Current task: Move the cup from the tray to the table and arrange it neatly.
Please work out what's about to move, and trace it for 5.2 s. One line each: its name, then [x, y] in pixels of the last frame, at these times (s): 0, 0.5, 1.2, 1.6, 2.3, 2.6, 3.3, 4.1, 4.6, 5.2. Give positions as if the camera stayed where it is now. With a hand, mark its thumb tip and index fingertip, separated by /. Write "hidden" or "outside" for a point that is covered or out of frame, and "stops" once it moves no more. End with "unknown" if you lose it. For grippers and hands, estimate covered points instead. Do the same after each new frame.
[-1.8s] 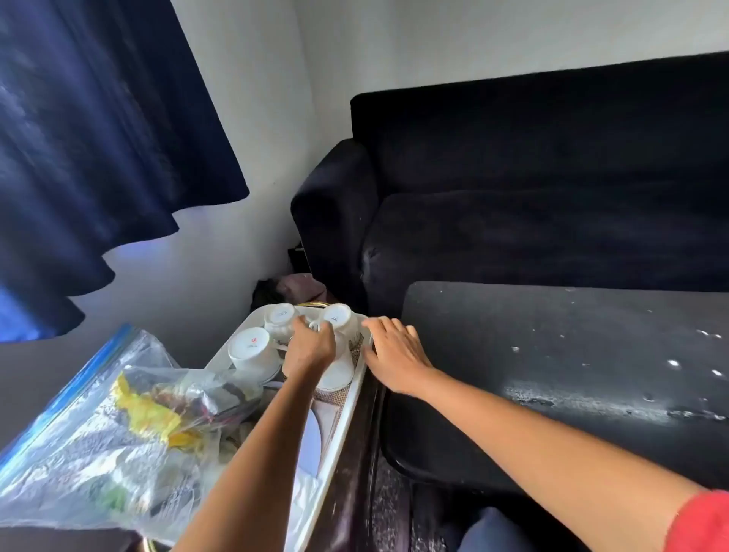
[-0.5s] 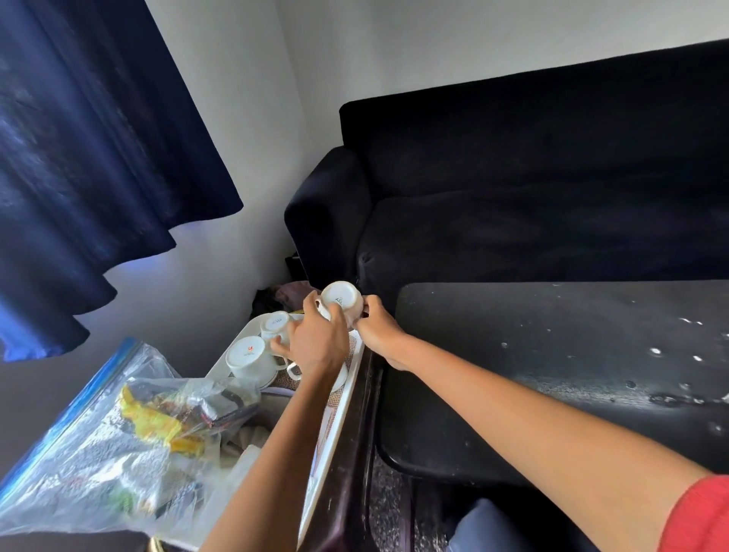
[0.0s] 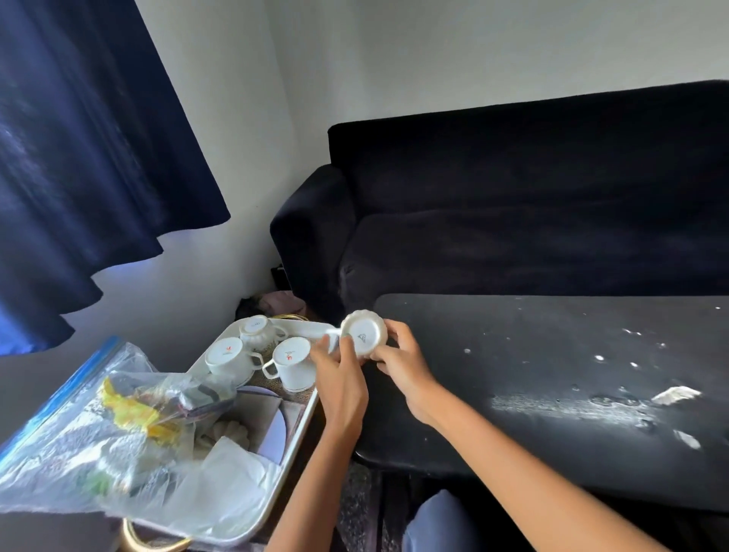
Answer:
small white gold-patterned teacup: [363, 333] [416, 364] [448, 401] [455, 411] [473, 378] stops
left hand: [347, 336]/[338, 332] [418, 363]/[420, 365] [454, 410]/[435, 375] [463, 441]/[428, 383] [498, 443]/[455, 388] [496, 444]/[457, 392] [435, 432]/[406, 393] [339, 414]/[300, 379] [334, 432]/[293, 399] [340, 435]/[295, 401]
right hand: [365, 350]/[370, 323] [429, 353]/[433, 351] [443, 391]/[456, 361] [449, 430]/[456, 381] [473, 390]/[477, 353] [470, 393]/[480, 352] [470, 403]/[468, 368] [342, 381]/[337, 353] [270, 331]/[273, 313] [251, 345]/[255, 320]

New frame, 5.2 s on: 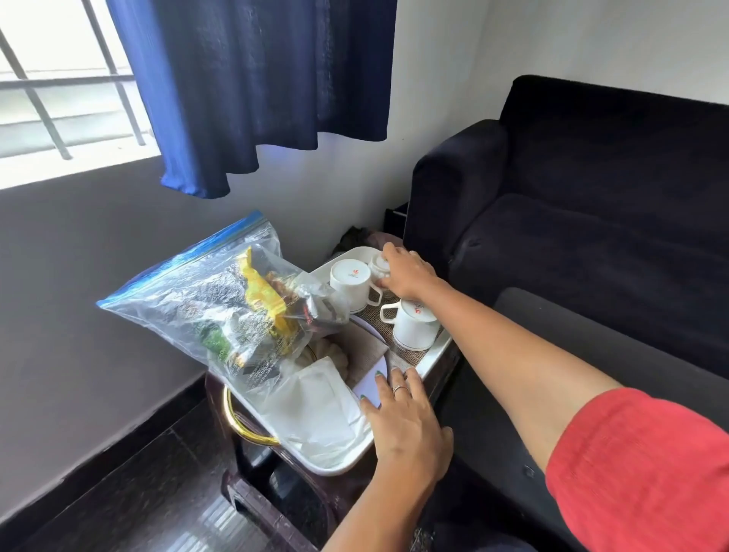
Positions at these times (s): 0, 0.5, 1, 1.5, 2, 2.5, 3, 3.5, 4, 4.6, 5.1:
small white gold-patterned teacup: [380, 267] [404, 256] [452, 281] [512, 335] [526, 363] [569, 416] [620, 467] [693, 536] outside [710, 513] [694, 481]
left hand: [445, 420]/[407, 359] [446, 420]/[405, 361] [452, 362]/[424, 332] [474, 329]/[514, 347] [526, 363]/[524, 366] [605, 458]/[561, 385] [635, 533]/[629, 437] outside/[701, 493] outside/[640, 492] [641, 526]/[579, 443] [638, 529]/[577, 442]
right hand: [375, 279]/[387, 255] [396, 268]/[411, 236] [441, 302]/[459, 249] [496, 360]/[524, 304] [569, 396]/[560, 379] [602, 413]/[613, 368] [646, 526]/[633, 443] outside/[713, 517] outside [703, 535]/[722, 500] [690, 501]/[708, 470]

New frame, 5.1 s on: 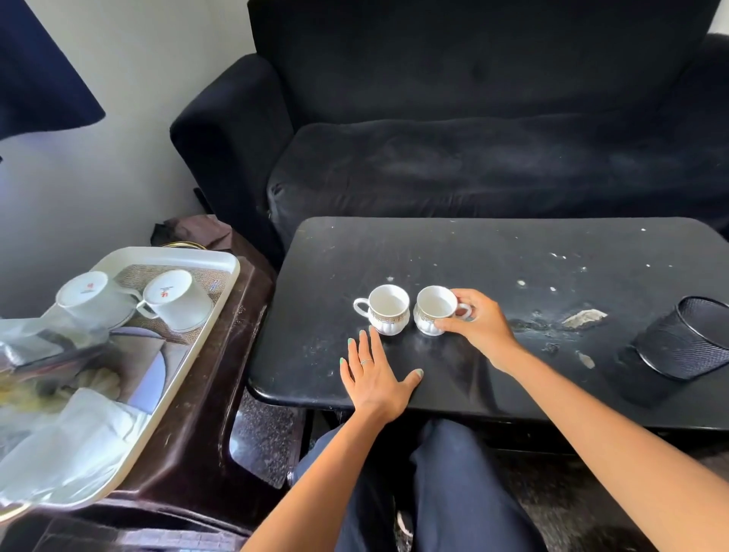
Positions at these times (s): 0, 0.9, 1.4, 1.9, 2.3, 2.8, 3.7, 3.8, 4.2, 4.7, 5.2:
plain white mug: [178, 300] [178, 300] [178, 300] [178, 300] [178, 300] [178, 300] [174, 304] [169, 307] [168, 294] [213, 322] [220, 316]
left hand: [416, 364]/[364, 325] [417, 365]/[367, 323] [416, 365]/[365, 323] [405, 383]/[373, 340] [324, 356]/[292, 313] [241, 353]/[198, 312] [228, 364]/[180, 327] [221, 359]/[180, 328] [171, 310]/[173, 320] [181, 293]/[230, 313] [220, 314]/[228, 308]
right hand: [435, 325]/[443, 296] [433, 326]/[443, 296] [432, 333]/[460, 298] [447, 375]/[449, 353] [354, 362]/[354, 335] [229, 337]/[230, 310] [165, 333]/[187, 288] [161, 337]/[181, 292] [165, 323]/[183, 276] [231, 358]/[199, 292] [249, 304]/[243, 327]

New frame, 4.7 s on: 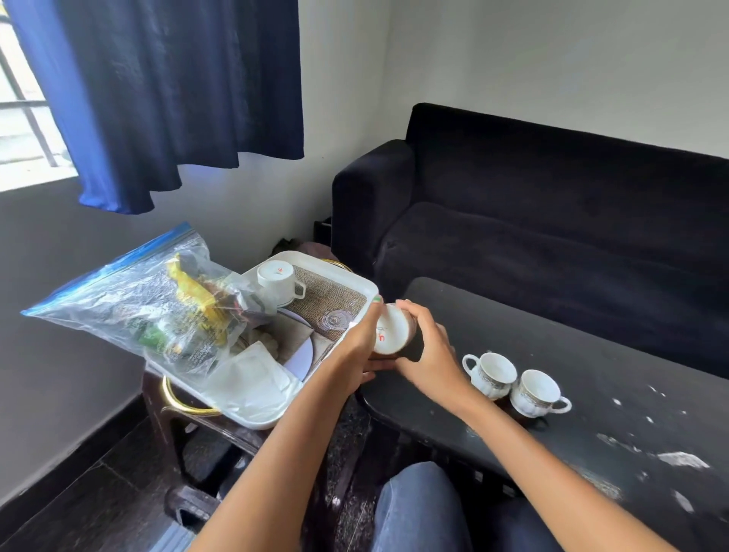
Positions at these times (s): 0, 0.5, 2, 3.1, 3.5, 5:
plain white mug: [391, 329] [398, 327] [491, 413] [502, 411] stops
left hand: [382, 300]/[393, 328] [408, 325]/[405, 323] [462, 447]/[438, 386] [446, 430]/[436, 384] [422, 379]/[418, 344] [354, 371]/[324, 333]
right hand: [395, 361]/[395, 304] [421, 326]/[403, 342] [478, 429]/[501, 397] [484, 444]/[496, 428] [451, 426]/[450, 413] [305, 303]/[307, 301]

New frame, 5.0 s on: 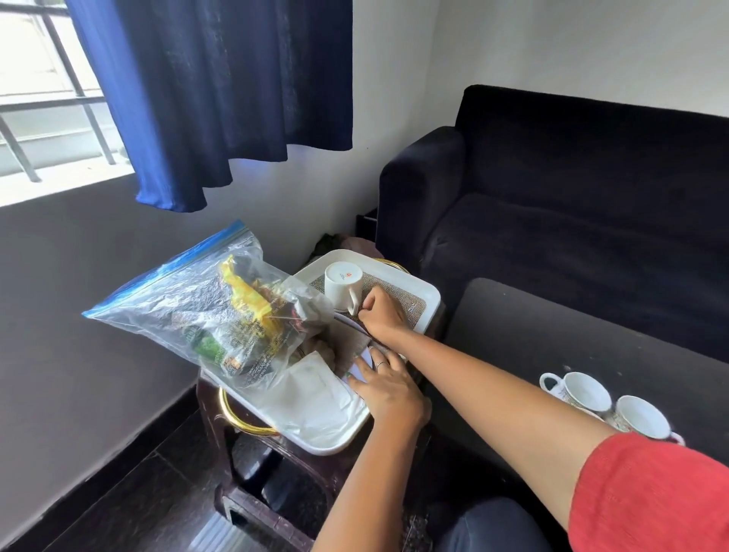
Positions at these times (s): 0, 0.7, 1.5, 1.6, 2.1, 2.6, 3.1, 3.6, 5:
plain white mug: [607, 452] [607, 452] [607, 452] [607, 452] [607, 452] [607, 452] [607, 452] [585, 448] [578, 444]
plain white mug: [344, 286] [363, 295] [463, 346] [475, 352] [518, 402] [552, 393] [645, 464] [679, 503] [642, 474]
left hand: [420, 388]/[384, 343] [428, 394]/[382, 342] [432, 337]/[444, 340] [444, 335]/[454, 348] [526, 374]/[508, 406] [565, 390]/[554, 391] [645, 489]/[639, 429] [603, 492]/[576, 453] [583, 474]/[555, 440]
right hand: [363, 309]/[365, 307] [386, 306]/[386, 313] [503, 355]/[496, 359] [517, 362]/[509, 363] [565, 401]/[561, 388] [578, 406]/[572, 399] [644, 504]/[645, 436] [673, 532]/[696, 481] [653, 514]/[682, 470]

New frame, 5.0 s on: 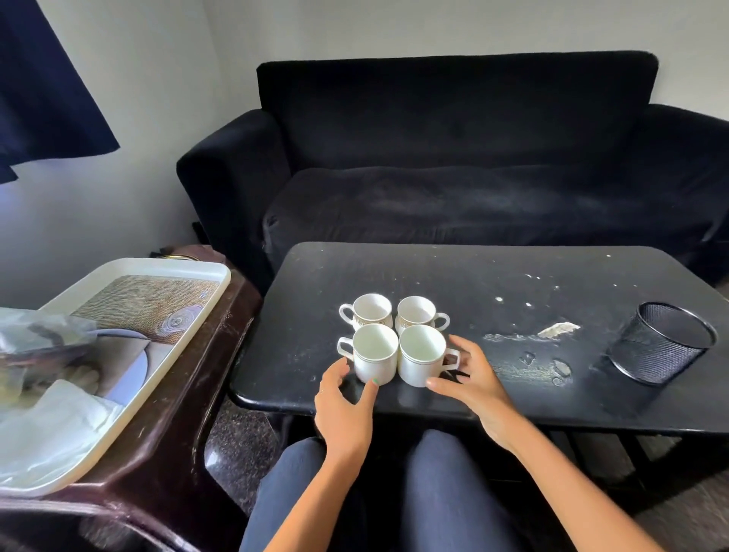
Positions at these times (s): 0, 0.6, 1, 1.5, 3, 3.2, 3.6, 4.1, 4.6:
small white gold-patterned teacup: [372, 311] [372, 311] [371, 309] [372, 308] [381, 254] stops
small white gold-patterned teacup: [416, 313] [416, 313] [416, 313] [416, 313] [416, 313] [416, 313] [416, 313] [413, 314] [417, 289]
left hand: [373, 378]/[349, 360] [317, 327]/[323, 319] [352, 324]/[345, 316] [361, 320]/[352, 318] [364, 274]/[367, 263] [364, 273]/[366, 261] [366, 281]/[364, 274] [376, 306]/[394, 308] [400, 294]/[417, 283]
right hand: [426, 384]/[444, 338] [415, 311]/[411, 299] [370, 316]/[380, 296] [373, 300]/[378, 293] [401, 275]/[393, 244] [399, 275]/[397, 244] [413, 280]/[407, 275] [420, 320]/[418, 307] [428, 287]/[430, 289]

